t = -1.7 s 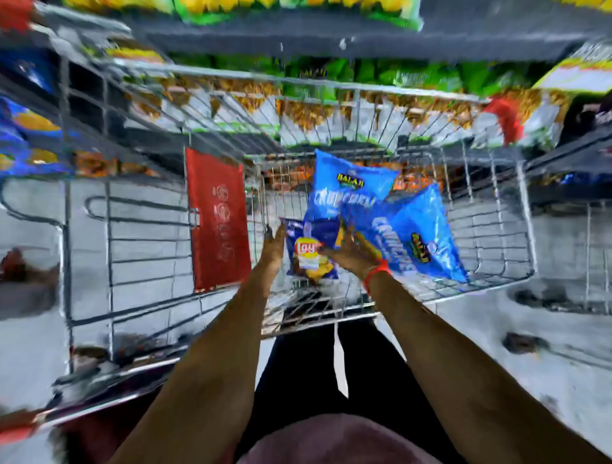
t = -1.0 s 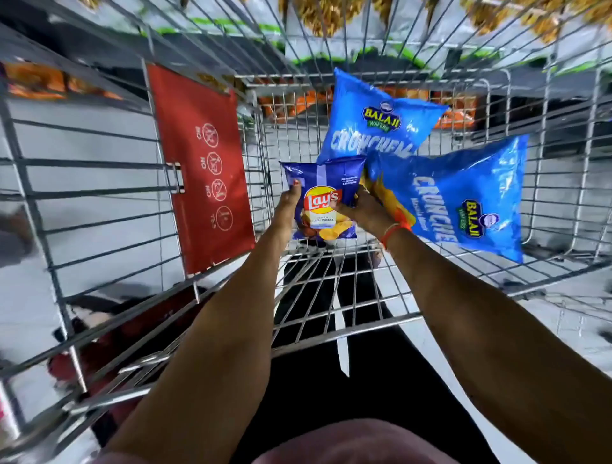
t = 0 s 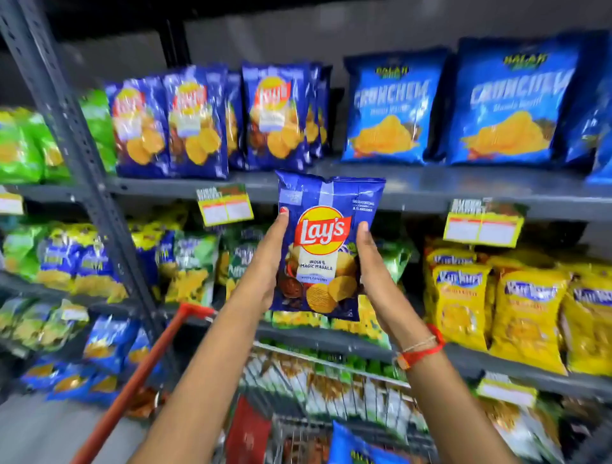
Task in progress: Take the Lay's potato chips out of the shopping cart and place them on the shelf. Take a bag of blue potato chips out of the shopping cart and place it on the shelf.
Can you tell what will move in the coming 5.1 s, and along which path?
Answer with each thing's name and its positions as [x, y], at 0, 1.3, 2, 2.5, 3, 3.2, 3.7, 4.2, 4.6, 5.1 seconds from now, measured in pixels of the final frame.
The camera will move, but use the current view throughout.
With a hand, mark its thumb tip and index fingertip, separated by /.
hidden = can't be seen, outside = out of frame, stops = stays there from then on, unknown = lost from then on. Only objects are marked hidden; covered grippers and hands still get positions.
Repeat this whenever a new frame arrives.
dark blue Lay's chips bag: [321, 245] [268, 115] stops
blue Balaji Crunchem chips bag: outside outside outside outside outside outside [400, 458] [378, 420] [392, 350] [416, 238]
left hand: [292, 210]/[313, 220] [243, 98]/[240, 102] [261, 165]/[259, 154] [326, 373]/[328, 368] outside outside outside/[377, 455] [360, 436]/[360, 420] [370, 333]/[366, 332] [349, 196]/[391, 199]
right hand: [355, 219]/[335, 221] [290, 78]/[286, 96] [345, 163]/[335, 165] [389, 382]/[387, 378] outside outside outside [391, 462]/[412, 435] [402, 389]/[421, 364] [467, 244]/[458, 230]

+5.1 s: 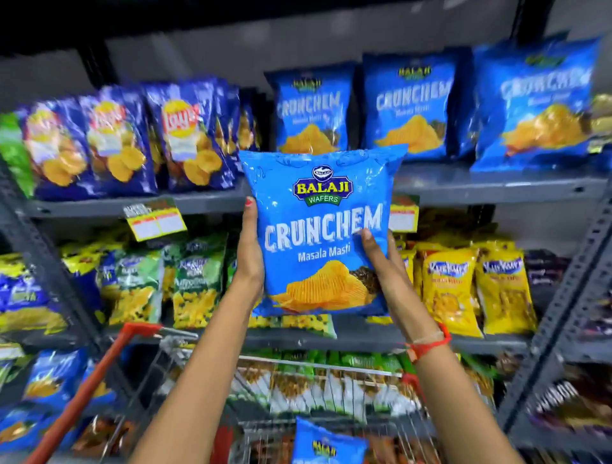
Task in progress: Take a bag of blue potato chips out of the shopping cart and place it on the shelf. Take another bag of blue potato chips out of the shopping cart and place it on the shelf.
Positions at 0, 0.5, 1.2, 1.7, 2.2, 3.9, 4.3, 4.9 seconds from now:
blue Balaji Crunchem chips bag: [320, 232] [302, 106] [291, 110] [299, 114] [304, 115] hidden hidden [318, 104]
blue Balaji Crunchem chips bag: [327, 446] hidden hidden hidden hidden outside [317, 450] [331, 350]
left hand: [256, 201]/[294, 200] [237, 68]/[272, 79] [247, 81]/[270, 95] [252, 91]/[273, 111] [252, 91]/[265, 116] [295, 456]/outside [289, 439]/[296, 454] [288, 336]/[300, 342]
right hand: [360, 232]/[361, 222] [355, 89]/[357, 97] [328, 88]/[330, 105] [337, 89]/[334, 104] [347, 94]/[345, 108] [330, 454]/[342, 462] [338, 441]/[336, 437] [360, 336]/[352, 329]

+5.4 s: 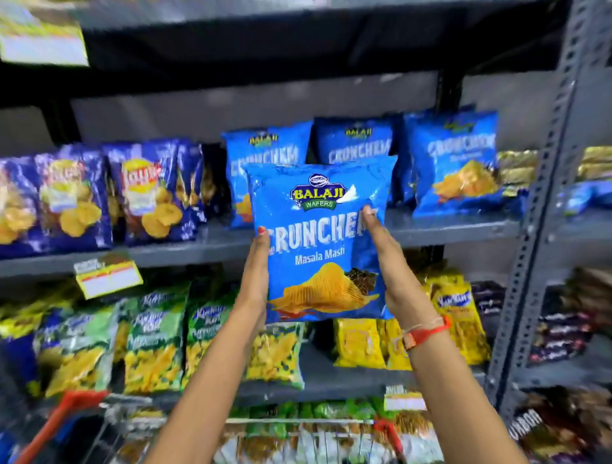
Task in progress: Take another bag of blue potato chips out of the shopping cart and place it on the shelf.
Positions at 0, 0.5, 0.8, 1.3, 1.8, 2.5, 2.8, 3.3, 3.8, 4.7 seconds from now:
dark blue Lay's chips bag: [148, 191] [148, 191] [148, 191] [148, 191] [148, 191] [148, 191] [148, 191] [148, 191] [148, 191] [162, 191]
blue Balaji Crunchem chips bag: [265, 151] [265, 151] [265, 151] [265, 151] [265, 151] [265, 151] [265, 151] [265, 172] [262, 171] [256, 175]
blue Balaji Crunchem chips bag: [321, 239] [357, 159] [359, 165] [358, 169] [360, 169] [361, 167] [366, 168] stops
left hand: [266, 230]/[278, 228] [320, 137]/[334, 147] [329, 141]/[331, 150] [331, 153]/[331, 161] [330, 162]/[327, 165] [326, 162]/[317, 159] [245, 178]/[242, 174] [232, 174]/[242, 182] [230, 181]/[230, 184] [114, 203]/[129, 205]
right hand: [361, 215]/[352, 209] [391, 112]/[385, 121] [387, 125]/[377, 146] [394, 136]/[387, 149] [397, 153]/[402, 152] [393, 162]/[408, 152] [319, 177]/[326, 160] [283, 190]/[301, 175] [284, 192]/[301, 174] [165, 223]/[188, 199]

